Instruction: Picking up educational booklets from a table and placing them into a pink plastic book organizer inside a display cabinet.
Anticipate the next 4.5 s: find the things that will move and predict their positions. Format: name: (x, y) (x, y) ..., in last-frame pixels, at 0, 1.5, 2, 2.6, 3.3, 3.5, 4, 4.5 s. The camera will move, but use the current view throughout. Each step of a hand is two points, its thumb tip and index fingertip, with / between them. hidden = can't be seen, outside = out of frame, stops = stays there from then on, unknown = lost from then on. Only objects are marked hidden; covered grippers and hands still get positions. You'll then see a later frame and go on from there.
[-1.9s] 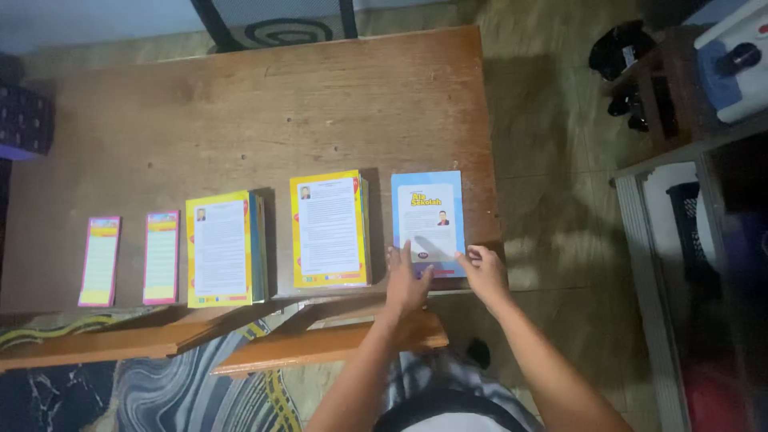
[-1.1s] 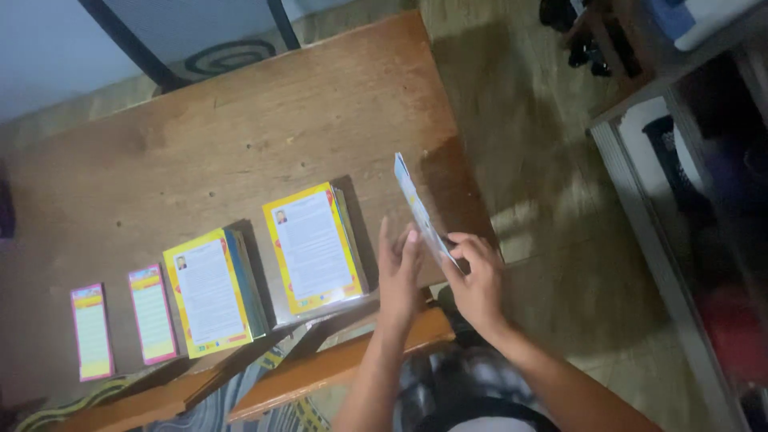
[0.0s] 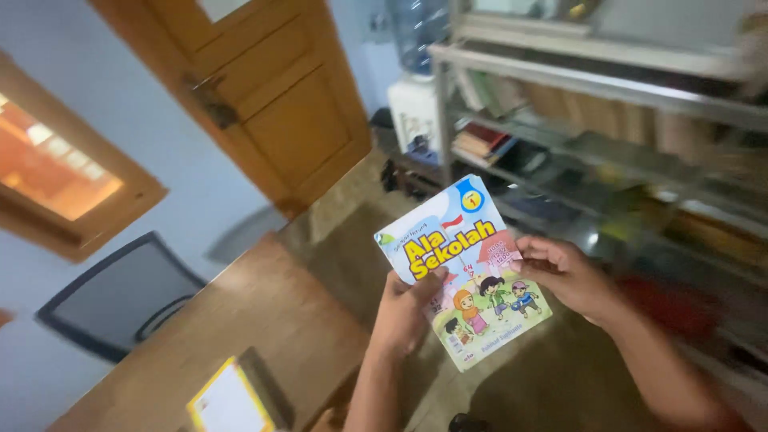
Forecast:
light blue Ala Sekolah booklet: (463, 271) outside outside outside outside outside outside outside
left hand: (441, 271)/(447, 262) outside outside outside outside outside outside outside
right hand: (517, 269)/(509, 252) outside outside outside outside outside outside outside

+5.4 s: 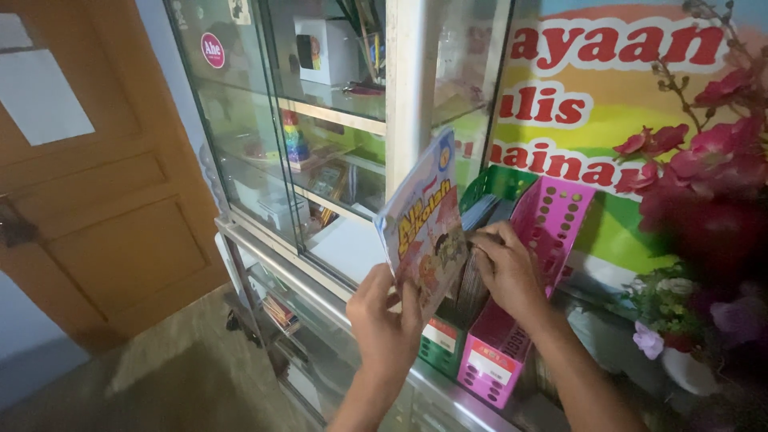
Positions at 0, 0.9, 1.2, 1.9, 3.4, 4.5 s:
light blue Ala Sekolah booklet: (426, 228) (462, 223) (465, 226) (455, 238) hidden hidden
left hand: (406, 279)/(402, 287) (436, 271)/(439, 248) (439, 264)/(441, 245) (447, 276)/(432, 251) (441, 272)/(436, 260) (454, 283)/(422, 247)
right hand: (476, 252)/(471, 239) (480, 251)/(489, 205) (459, 250)/(492, 185) (437, 257)/(450, 215) (448, 262)/(457, 225) (456, 277)/(455, 226)

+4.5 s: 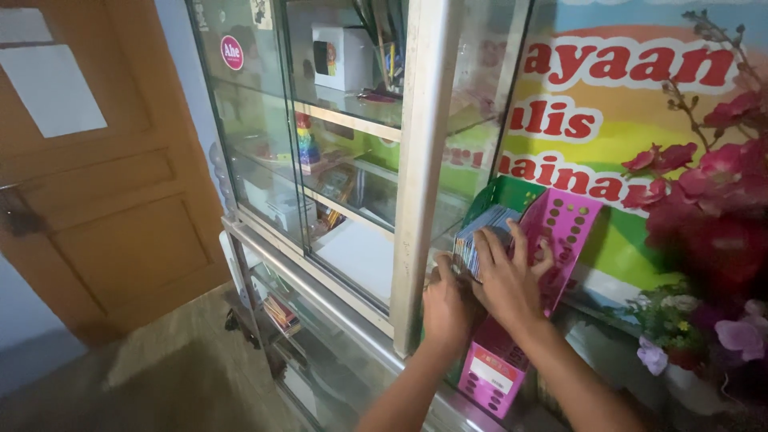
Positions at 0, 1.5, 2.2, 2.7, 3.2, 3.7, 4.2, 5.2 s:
left hand: (475, 290)/(444, 252) (463, 283)/(443, 253) (472, 292)/(449, 255) (469, 291)/(458, 275) (466, 319)/(460, 306) (477, 331)/(468, 321) (473, 330)/(466, 313) (473, 323)/(464, 327)
right hand: (476, 284)/(478, 233) (476, 296)/(481, 240) (477, 296)/(479, 240) (472, 289)/(479, 243) (472, 287)/(479, 244) (478, 289)/(483, 241) (469, 287)/(478, 239) (498, 304)/(519, 269)

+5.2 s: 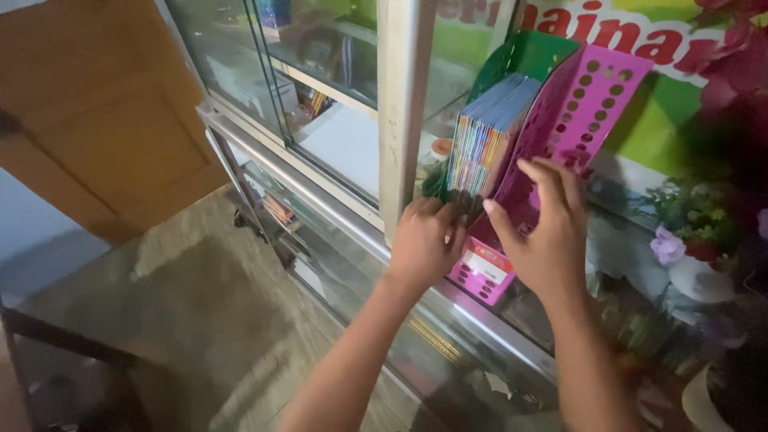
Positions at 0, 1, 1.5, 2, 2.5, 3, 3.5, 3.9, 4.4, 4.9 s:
left hand: (462, 222)/(451, 226) (472, 252)/(461, 226) (294, 396)/(260, 335) outside outside outside outside outside outside outside
right hand: (490, 203)/(522, 160) (540, 280)/(557, 247) (371, 359)/(367, 313) outside outside outside outside outside outside outside

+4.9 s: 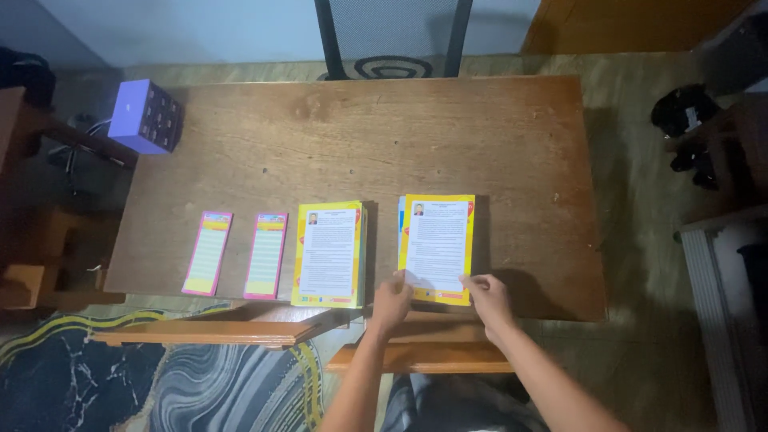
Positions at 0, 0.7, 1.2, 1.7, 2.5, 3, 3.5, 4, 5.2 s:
yellow Anak Hebat booklet: (437, 248) (411, 226) (416, 260) (464, 289) outside outside outside hidden hidden
left hand: (409, 283)/(408, 272) (430, 258)/(429, 240) (387, 270)/(394, 262) (424, 285)/(438, 277) outside outside unknown
right hand: (460, 279)/(465, 283) (453, 301)/(441, 270) (475, 287)/(490, 253) (512, 306)/(504, 284) outside outside unknown

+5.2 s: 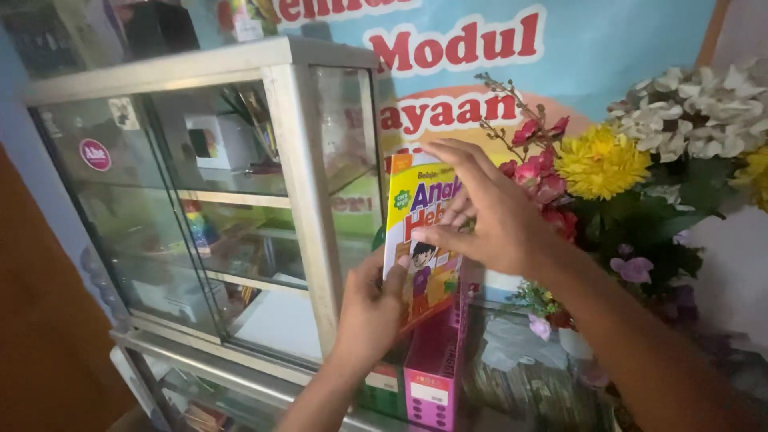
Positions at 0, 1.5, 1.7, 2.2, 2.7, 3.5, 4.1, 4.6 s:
yellow Anak Hebat booklet: (425, 240) (430, 291) (429, 300) (421, 301) (419, 280) (426, 267) (431, 263) (430, 261)
left hand: (407, 261)/(415, 248) (415, 340)/(418, 303) (421, 351)/(421, 315) (424, 347)/(421, 327) (414, 337)/(423, 320) (441, 323)/(420, 285) (444, 321)/(421, 282) (432, 317)/(416, 278)
right hand: (419, 238)/(425, 147) (422, 283)/(432, 254) (423, 297)/(430, 269) (420, 295)/(420, 267) (417, 295)/(411, 259) (423, 285)/(427, 246) (427, 280)/(437, 258) (433, 281)/(440, 261)

